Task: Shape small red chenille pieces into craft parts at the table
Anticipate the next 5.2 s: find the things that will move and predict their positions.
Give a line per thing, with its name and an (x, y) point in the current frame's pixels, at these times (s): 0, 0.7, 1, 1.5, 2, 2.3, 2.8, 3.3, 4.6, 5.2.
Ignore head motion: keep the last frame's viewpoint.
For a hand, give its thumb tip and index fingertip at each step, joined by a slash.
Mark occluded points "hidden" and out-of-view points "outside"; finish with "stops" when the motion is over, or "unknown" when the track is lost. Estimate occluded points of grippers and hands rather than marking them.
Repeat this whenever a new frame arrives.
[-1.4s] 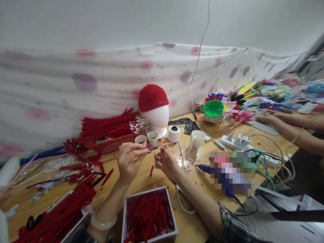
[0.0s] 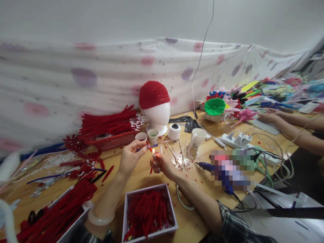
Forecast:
small lighter: (155, 161) (157, 159) (166, 149) (165, 152) (163, 151) (165, 149) (161, 154) (161, 153) (164, 155) (164, 154)
short red chenille piece: (150, 147) (149, 146) (155, 167) hidden hidden hidden hidden hidden hidden hidden
short red chenille piece: (151, 170) (151, 170) (152, 168) (152, 166) (154, 154) (155, 153) (153, 155) (151, 151) hidden hidden
left hand: (149, 146)/(149, 145) (148, 145)/(146, 143) (155, 168)/(155, 168) (152, 169)/(151, 170) (154, 158)/(152, 154) (156, 162)/(154, 152) (156, 162)/(156, 149) (153, 158)/(153, 146) (154, 213)/(157, 194) (153, 215)/(157, 195)
right hand: (155, 153)/(156, 162) (157, 149)/(156, 160) (167, 141)/(165, 148) (167, 142)/(165, 148) (154, 153)/(157, 155) (156, 150)/(160, 153) (158, 150)/(157, 156) (155, 154)/(156, 157) (163, 145)/(160, 151) (163, 146)/(160, 152)

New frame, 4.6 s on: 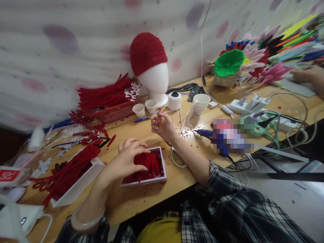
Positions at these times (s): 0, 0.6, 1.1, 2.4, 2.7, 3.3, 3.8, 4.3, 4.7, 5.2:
small lighter: (158, 122) (158, 121) (156, 122) (154, 120) (152, 123) (150, 129) (154, 122) (157, 120) (153, 126) (150, 131)
short red chenille piece: hidden hidden (137, 131) (143, 119) (142, 118) (140, 119) (141, 120) (146, 119) (142, 123) (140, 119)
left hand: (147, 168)/(151, 155) (147, 169)/(151, 156) (141, 138)/(138, 126) (142, 119)/(142, 118) (139, 116)/(140, 117) (137, 117)/(138, 117) (139, 119)/(142, 120) (143, 122)/(144, 119) (141, 120)/(142, 119) (140, 118)/(139, 117)
right hand: (157, 113)/(154, 119) (157, 114)/(153, 119) (146, 123)/(146, 127) (145, 124)/(148, 127) (148, 118)/(150, 129) (148, 122)/(150, 132) (152, 114)/(152, 125) (145, 122)/(147, 126) (149, 118)/(148, 131) (148, 123)/(150, 134)

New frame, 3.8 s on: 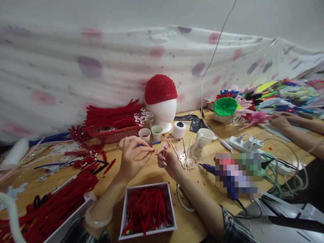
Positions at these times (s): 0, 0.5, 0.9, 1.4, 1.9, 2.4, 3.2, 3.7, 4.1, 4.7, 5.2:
small lighter: (164, 154) (167, 152) (162, 158) (158, 162) (156, 164) (163, 155) (165, 153) (161, 158) (159, 159) (172, 147) (172, 148)
short red chenille piece: (152, 151) (157, 150) (153, 154) (152, 150) (152, 150) (155, 150) (155, 155) (152, 150) (152, 149) (137, 193) hidden
left hand: (151, 150)/(153, 151) (154, 153)/(155, 150) (152, 151)/(152, 150) (152, 149)/(151, 147) (151, 148)/(150, 146) (155, 155)/(156, 156) (156, 156)/(155, 155) (152, 149)/(150, 149) (151, 149)/(149, 147) (134, 194)/(134, 196) (154, 209)/(150, 201)
right hand: (164, 146)/(161, 156) (156, 154)/(156, 157) (160, 149)/(156, 163) (157, 154)/(157, 165) (156, 154)/(156, 166) (160, 150)/(159, 157) (157, 155)/(156, 158) (157, 151)/(159, 161) (161, 148)/(159, 159) (173, 139)/(172, 149) (174, 140)/(173, 148)

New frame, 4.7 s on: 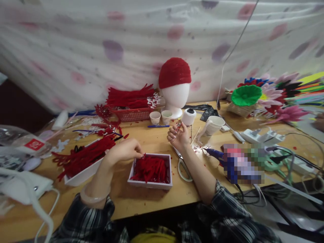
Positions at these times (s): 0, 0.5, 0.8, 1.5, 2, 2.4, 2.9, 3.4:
small lighter: (178, 128) (178, 129) (179, 129) (175, 127) (170, 128) (171, 131) (170, 131) (169, 132)
left hand: (141, 157)/(140, 159) (156, 172)/(153, 167) (151, 171)/(154, 165) (151, 170)/(155, 169) (154, 175)/(158, 178) (150, 178)/(157, 182) (144, 181)/(145, 154) (144, 174)/(141, 150)
right hand: (181, 121)/(178, 130) (181, 123)/(179, 129) (182, 122)/(179, 129) (177, 123)/(174, 127) (168, 126)/(170, 127) (172, 129)/(176, 124) (170, 129)/(171, 125) (178, 125)/(175, 124)

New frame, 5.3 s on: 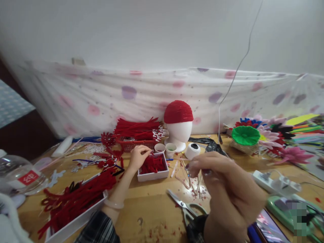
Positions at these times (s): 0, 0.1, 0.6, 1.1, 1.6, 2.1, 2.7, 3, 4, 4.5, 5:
white-handled scissors: (187, 210) (187, 210) (187, 210) (189, 218) (193, 206) (191, 182) (203, 190) stops
short red chenille piece: (151, 152) (147, 144) (143, 143) (136, 142) (142, 147) (145, 149) (158, 143) (154, 139) (147, 138) stops
left hand: (151, 150)/(151, 152) (147, 143)/(148, 144) (144, 144)/(141, 146) (136, 140)/(132, 142) (140, 143)/(136, 144) (142, 146)/(139, 146) (152, 152)/(151, 152) (155, 155)/(156, 137) (147, 142)/(147, 139) (145, 140)/(145, 141) (146, 139)/(146, 143)
right hand: (205, 171)/(188, 160) (193, 158)/(181, 153) (174, 195)/(175, 187) (190, 218)/(184, 212) (192, 205)/(191, 202) (190, 175)/(192, 177) (155, 144)/(153, 145) (154, 146)/(154, 147) (151, 141)/(153, 147) (150, 143)/(148, 142) (151, 145)/(148, 145)

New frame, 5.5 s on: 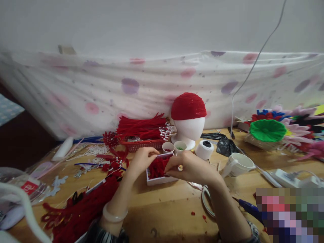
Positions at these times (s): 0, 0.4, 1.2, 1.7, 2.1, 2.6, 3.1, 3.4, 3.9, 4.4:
short red chenille piece: hidden hidden (168, 150) (166, 154) (166, 156) (165, 157) (172, 157) (174, 211) (174, 211) hidden
left hand: (159, 155)/(162, 155) (166, 169)/(162, 161) (170, 162)/(170, 142) (163, 156)/(167, 151) (161, 155)/(165, 154) (161, 154)/(164, 154) (161, 146)/(163, 143) (158, 162)/(161, 158) (159, 150)/(160, 153) (162, 147)/(162, 141)
right hand: (169, 173)/(165, 178) (174, 197)/(170, 192) (167, 151)/(170, 157) (170, 152)/(169, 160) (168, 158)/(166, 160) (170, 161)/(164, 159) (174, 159)/(175, 166) (177, 175)/(183, 182) (173, 151)/(177, 159) (167, 146)/(166, 151)

